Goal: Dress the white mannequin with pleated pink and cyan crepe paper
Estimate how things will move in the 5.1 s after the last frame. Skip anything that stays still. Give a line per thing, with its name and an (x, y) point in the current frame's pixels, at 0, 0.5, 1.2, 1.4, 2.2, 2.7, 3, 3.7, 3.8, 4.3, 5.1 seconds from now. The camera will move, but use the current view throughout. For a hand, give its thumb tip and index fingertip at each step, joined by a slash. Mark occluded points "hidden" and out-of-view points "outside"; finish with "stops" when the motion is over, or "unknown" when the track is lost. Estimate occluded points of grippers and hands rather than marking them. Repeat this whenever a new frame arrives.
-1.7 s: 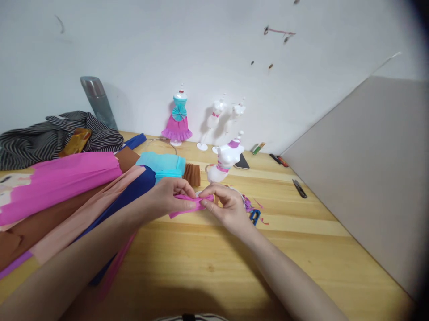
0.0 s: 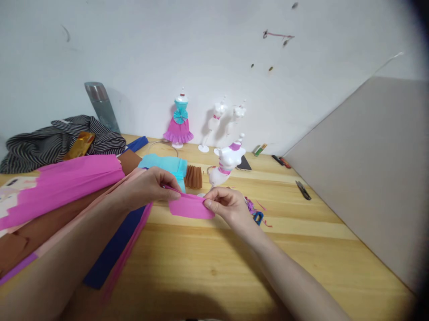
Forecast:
small pink crepe paper piece: (190, 206) (186, 204) (191, 212) (190, 213) (190, 212) (188, 194) (188, 194) (195, 206) (193, 211) (188, 221) (177, 215)
left hand: (181, 198)/(180, 200) (176, 183)/(178, 173) (189, 203)/(189, 211) (191, 205)/(190, 213) (186, 204)/(185, 211) (188, 206)/(179, 220) (191, 207)/(187, 220) (179, 204)/(174, 216) (179, 206)/(174, 218) (179, 208)/(173, 219) (176, 194)/(175, 205)
right hand: (203, 202)/(206, 205) (202, 202)/(206, 206) (197, 208)/(197, 206) (196, 207)/(197, 212) (196, 211)/(196, 208) (202, 200)/(204, 209) (198, 206)/(198, 212) (202, 206)/(196, 207) (199, 208)/(196, 198) (193, 211)/(192, 216) (197, 203)/(196, 209)

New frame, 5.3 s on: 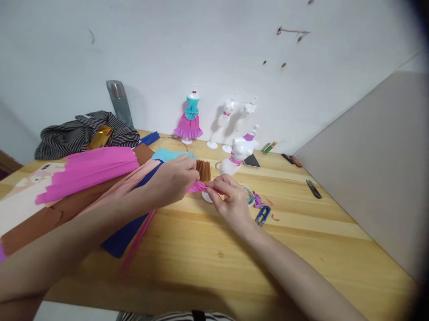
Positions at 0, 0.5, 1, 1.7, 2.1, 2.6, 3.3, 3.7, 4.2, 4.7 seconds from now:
small pink crepe paper piece: (197, 187) (186, 209) stops
left hand: (191, 177)/(187, 186) (181, 220)/(177, 229) (179, 218)/(177, 227) (179, 222)/(176, 231) (175, 228)/(178, 229) (183, 229)/(178, 231) (179, 223)/(175, 229) stops
right hand: (210, 188)/(204, 189) (199, 222)/(195, 221) (193, 225)/(194, 226) (194, 226)/(197, 232) (193, 224)/(197, 232) (194, 225)/(198, 232) (196, 226)/(198, 232) (198, 224)/(198, 230) (196, 224)/(192, 221) (196, 224)/(194, 224)

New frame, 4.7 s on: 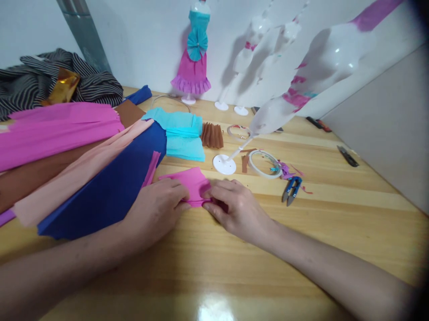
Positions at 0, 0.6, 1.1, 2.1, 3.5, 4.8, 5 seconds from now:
right hand: (206, 202)/(204, 202) (206, 200)/(206, 206) (207, 203)/(209, 210) (208, 201)/(208, 207) (207, 203)/(208, 210) (207, 201)/(206, 202) (206, 201)/(205, 200)

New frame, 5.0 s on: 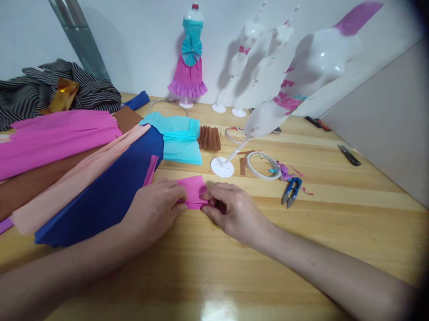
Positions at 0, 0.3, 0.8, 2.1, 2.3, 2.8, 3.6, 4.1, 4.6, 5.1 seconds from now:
right hand: (204, 205)/(203, 204) (206, 206)/(207, 209) (206, 205)/(206, 211) (208, 206)/(209, 212) (207, 206)/(209, 213) (209, 207)/(206, 212) (206, 204)/(204, 207) (209, 204)/(208, 210) stops

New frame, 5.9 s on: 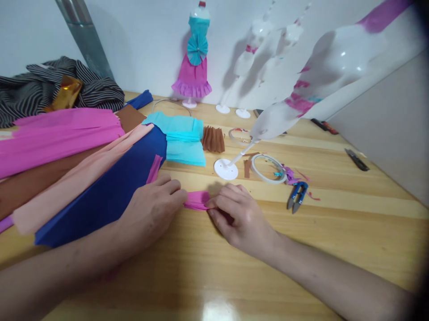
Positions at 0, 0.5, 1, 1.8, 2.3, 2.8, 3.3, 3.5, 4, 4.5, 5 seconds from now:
small pink crepe paper piece: (197, 200) (192, 199) (195, 200) (201, 203) (200, 204) (186, 206) (185, 206) (183, 206) (200, 207) (198, 205) (196, 202)
left hand: (179, 198)/(176, 207) (170, 197)/(165, 203) (187, 204)/(191, 196) (191, 204)/(185, 211) (192, 203)/(184, 212) (165, 204)/(158, 209) (169, 192)/(166, 198) (164, 184)/(161, 192) (195, 211)/(188, 215) (186, 207)/(182, 214) (182, 204)/(182, 208)
right hand: (213, 206)/(208, 213) (214, 206)/(213, 214) (213, 205)/(211, 214) (212, 211)/(211, 215) (201, 209)/(201, 211) (204, 210)/(205, 216) (204, 211)/(204, 217) (204, 210)/(204, 216) (204, 211)/(208, 218) (209, 211)/(208, 215) (210, 209)/(211, 213)

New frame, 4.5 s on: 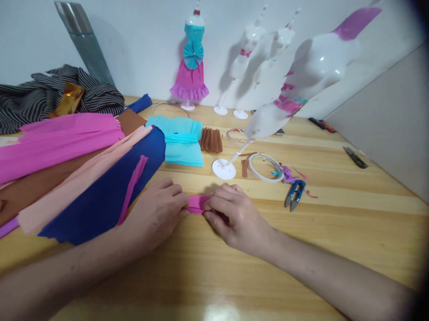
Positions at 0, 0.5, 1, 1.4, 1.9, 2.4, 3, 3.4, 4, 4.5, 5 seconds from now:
left hand: (185, 206)/(181, 213) (181, 203)/(181, 208) (182, 203)/(183, 206) (182, 202)/(182, 209) (185, 200)/(182, 211) (182, 199)/(180, 212) (187, 201)/(181, 212) (182, 202)/(179, 208) (183, 200)/(178, 205) (181, 197)/(177, 203) (182, 195)/(180, 201)
right hand: (207, 210)/(206, 214) (209, 208)/(209, 212) (207, 207)/(206, 205) (209, 208)/(208, 208) (208, 206)/(208, 207) (208, 206)/(205, 207) (211, 207)/(211, 214) (213, 204)/(212, 210) (213, 204)/(211, 206) (213, 201)/(211, 205) (214, 199)/(211, 202)

